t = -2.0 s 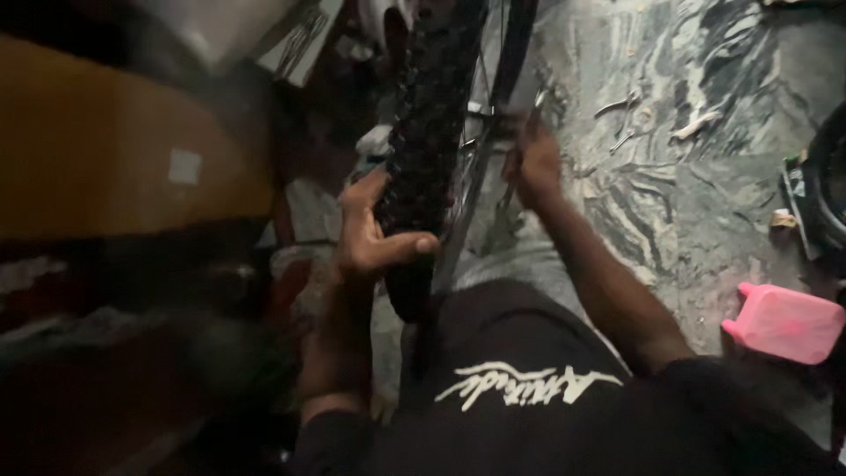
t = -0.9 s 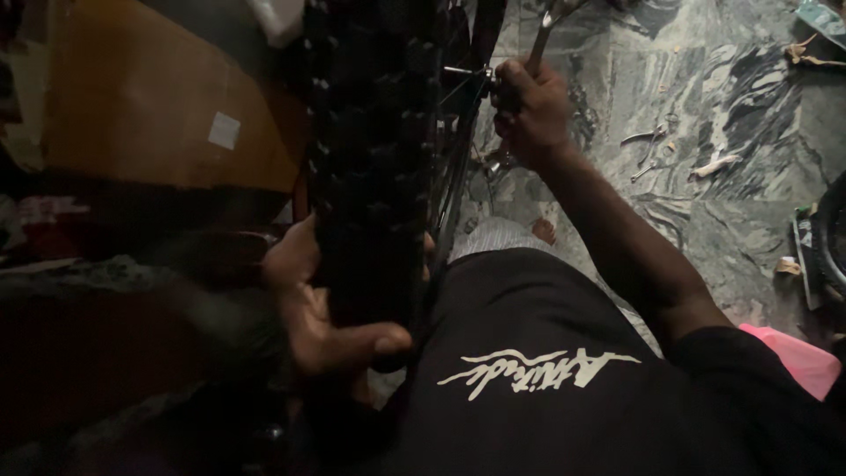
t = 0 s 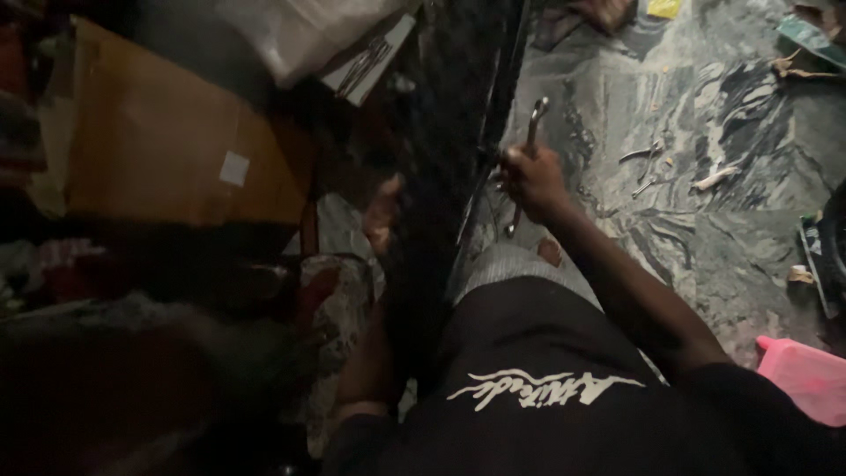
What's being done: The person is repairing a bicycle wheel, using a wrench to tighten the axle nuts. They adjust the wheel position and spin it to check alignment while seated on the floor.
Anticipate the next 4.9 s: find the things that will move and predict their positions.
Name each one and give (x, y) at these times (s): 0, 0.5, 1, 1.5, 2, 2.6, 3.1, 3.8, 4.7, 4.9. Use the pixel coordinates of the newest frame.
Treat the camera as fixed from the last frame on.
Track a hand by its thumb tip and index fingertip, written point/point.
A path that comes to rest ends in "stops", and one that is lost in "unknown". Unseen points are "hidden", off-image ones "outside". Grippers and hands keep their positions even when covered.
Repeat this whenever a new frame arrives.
bicycle wheel with black knobby tire: (452, 152) (532, 187) (567, 198) (574, 218) (563, 257) (578, 270) (594, 282) (591, 288) (560, 275) (550, 285)
silver ring wrench: (526, 164) (546, 177) (563, 189) (578, 200) (561, 255) (565, 273) (579, 284) (579, 288) hidden hidden
left hand: (417, 206)/(422, 186) (470, 166)/(480, 156) (501, 165)/(503, 168) (478, 172)/(490, 186) (475, 199)/(489, 215) (483, 221)/(496, 236) (501, 239)/(511, 244) (509, 247)/(514, 244) (499, 234)/(502, 235) (486, 243)/(488, 244)
right hand: (509, 146)/(506, 156) (536, 184)/(532, 186) (556, 233)/(564, 197) (557, 220)/(556, 208) (541, 259)/(541, 258) (546, 277)/(544, 274) (558, 286)/(559, 283) (557, 293)/(554, 289) (560, 277)/(552, 271) (550, 277)/(542, 269)

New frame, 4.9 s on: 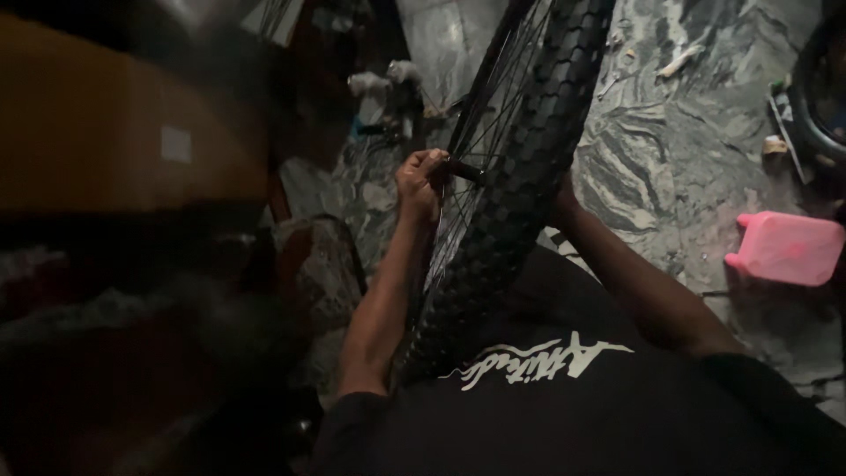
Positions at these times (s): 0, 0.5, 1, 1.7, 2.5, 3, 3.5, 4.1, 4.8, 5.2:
bicycle wheel with black knobby tire: (509, 182) (451, 223) (383, 239) (364, 170) (361, 124) (370, 111) (368, 97) stops
silver ring wrench: hidden hidden hidden (417, 197) (419, 116) (421, 92) (419, 88) (429, 84) (414, 65) (419, 71)
left hand: (433, 151)/(437, 153) (395, 219)/(398, 221) (349, 238)/(356, 230) (325, 152)/(332, 150) (340, 108)/(350, 105) (356, 114)/(369, 108) (344, 96)/(364, 88) (343, 100)/(359, 96) (336, 98)/(347, 97) (340, 94)/(352, 92)
right hand: (509, 176)/(501, 170) (467, 230)/(456, 216) (410, 250)/(413, 259) (401, 186)/(405, 191) (404, 102)/(405, 104) (406, 77)/(407, 80) (408, 72)/(409, 77) (406, 73)/(409, 76) (402, 62)/(405, 60) (407, 67)/(411, 64)

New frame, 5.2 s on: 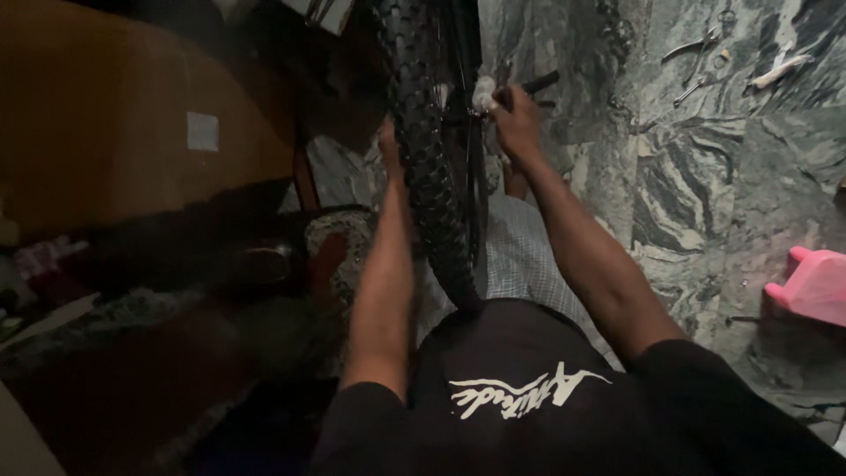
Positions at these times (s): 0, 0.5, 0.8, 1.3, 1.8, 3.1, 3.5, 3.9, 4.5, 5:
bicycle wheel with black knobby tire: (431, 122) (433, 121) (433, 112) (439, 118) (436, 115) (433, 131) (440, 133) (442, 136) (448, 135) (451, 136)
silver ring wrench: (506, 108) (506, 112) (507, 104) (504, 106) (502, 109) (509, 147) (507, 166) (495, 61) (508, 99) (500, 159)
left hand: (402, 114)/(415, 110) (403, 117)/(412, 110) (402, 113)/(414, 109) (410, 118)/(409, 109) (405, 127)/(405, 109) (425, 130)/(435, 130) (421, 124)/(431, 125) (420, 116)/(422, 123) (408, 109)/(413, 130) (411, 108)/(419, 121)
right hand: (493, 103)/(497, 98) (494, 102)/(495, 98) (491, 97)/(498, 99) (487, 95)/(494, 108) (489, 103)/(494, 112) (504, 117)/(490, 142) (492, 158)/(502, 133) (502, 83)/(503, 61) (511, 90)/(508, 72) (502, 141)/(502, 122)

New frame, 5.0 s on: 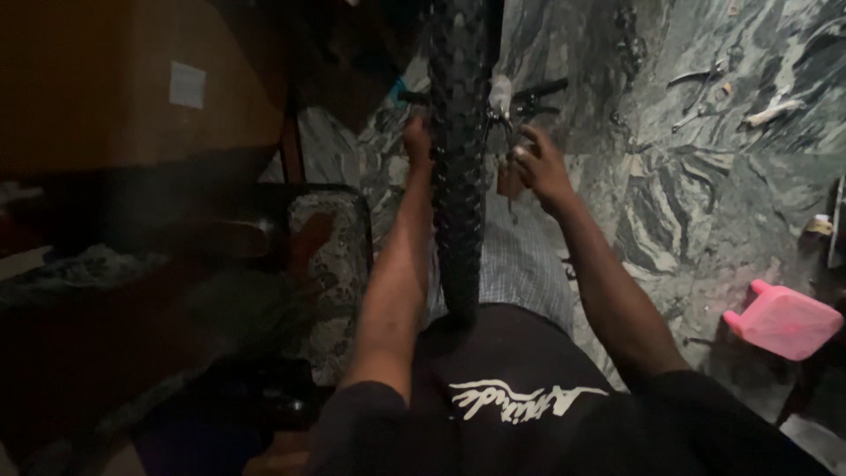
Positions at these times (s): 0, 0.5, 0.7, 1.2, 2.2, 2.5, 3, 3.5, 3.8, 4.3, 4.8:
bicycle wheel with black knobby tire: (460, 132) (460, 130) (462, 129) (461, 129) (466, 130) (463, 134) (461, 137) (459, 138) (460, 174) stops
silver ring wrench: (510, 165) (515, 100) (510, 159) (525, 50) (514, 173) (512, 172) (534, 108) (533, 92) (601, 95) (405, 282) (370, 271)
left hand: (423, 98)/(430, 111) (432, 113)/(429, 106) (427, 110)/(429, 117) (421, 100)/(425, 121) (435, 111)/(434, 120) (433, 108)/(432, 125) (424, 105)/(430, 109) (425, 108)/(429, 102) (424, 117)/(423, 118) (496, 354)/(507, 344) (366, 264)/(368, 232)
right hand: (515, 147)/(517, 127) (523, 107)/(522, 81) (514, 140)/(515, 118) (529, 81)/(537, 45) (513, 168)/(507, 139) (513, 161)/(507, 140) (515, 121)/(511, 116) (514, 118)/(510, 109) (561, 117)/(557, 112) (490, 296)/(475, 289) (529, 228)/(518, 222)

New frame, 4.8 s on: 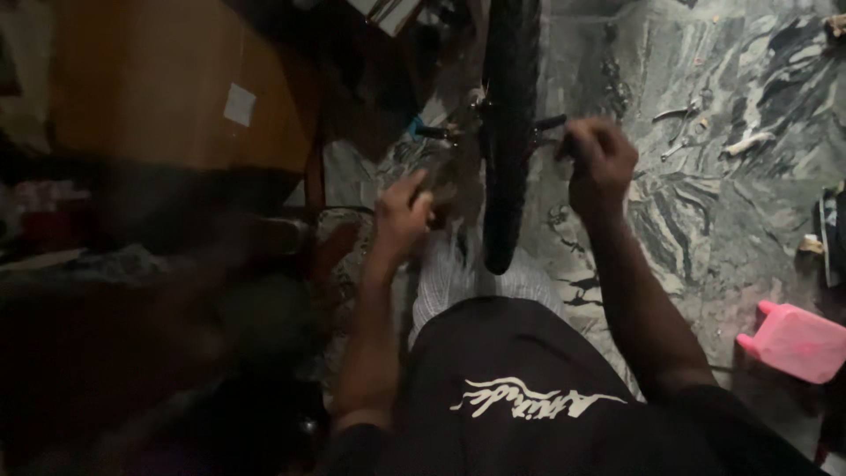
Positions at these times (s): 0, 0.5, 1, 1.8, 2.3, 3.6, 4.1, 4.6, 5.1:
bicycle wheel with black knobby tire: (510, 112) (527, 116) (525, 120) (534, 124) (532, 123) (532, 125) (530, 118) (531, 60) (531, 60)
silver ring wrench: (426, 205) (460, 139) (467, 141) (457, 68) (464, 126) (466, 73) (432, 44) (678, 52) (570, 136)
left hand: (424, 195)/(425, 170) (460, 141)/(464, 120) (472, 155)/(469, 130) (447, 59)/(462, 78) (460, 104)/(478, 129) (476, 87)/(471, 97) (440, 58)/(448, 66) (566, 102)/(573, 77) (454, 93)/(451, 100)
right hand: (575, 130)/(564, 133) (517, 115)/(516, 121) (515, 116)/(515, 121) (514, 126)/(514, 129) (516, 129)/(516, 132) (517, 117)/(519, 117) (538, 101)/(542, 98) (568, 98)/(585, 80) (566, 138)/(571, 119)

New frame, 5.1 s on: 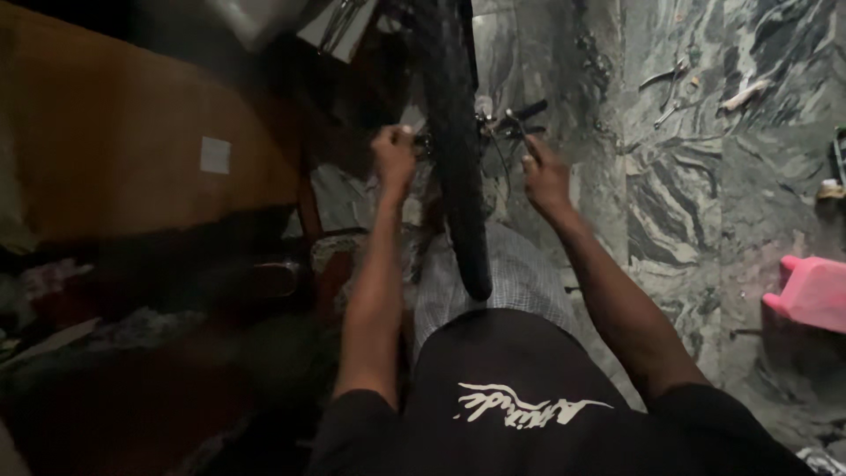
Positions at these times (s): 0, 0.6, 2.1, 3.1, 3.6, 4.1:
bicycle wheel with black knobby tire: (455, 130) (452, 119) (447, 104) (442, 96) (440, 92) (438, 89)
silver ring wrench: (531, 151) (504, 160) (506, 156) (508, 176) (498, 143) (509, 161)
left hand: (406, 124)/(407, 129) (426, 128)/(429, 132) (427, 134)/(433, 139) (423, 100)/(421, 104) (435, 101)/(433, 104) (433, 99)/(431, 102)
right hand: (527, 153)/(529, 132) (498, 165)/(502, 139) (506, 155)/(510, 136) (493, 145)/(489, 144) (494, 131)/(496, 107) (494, 140)/(493, 129)

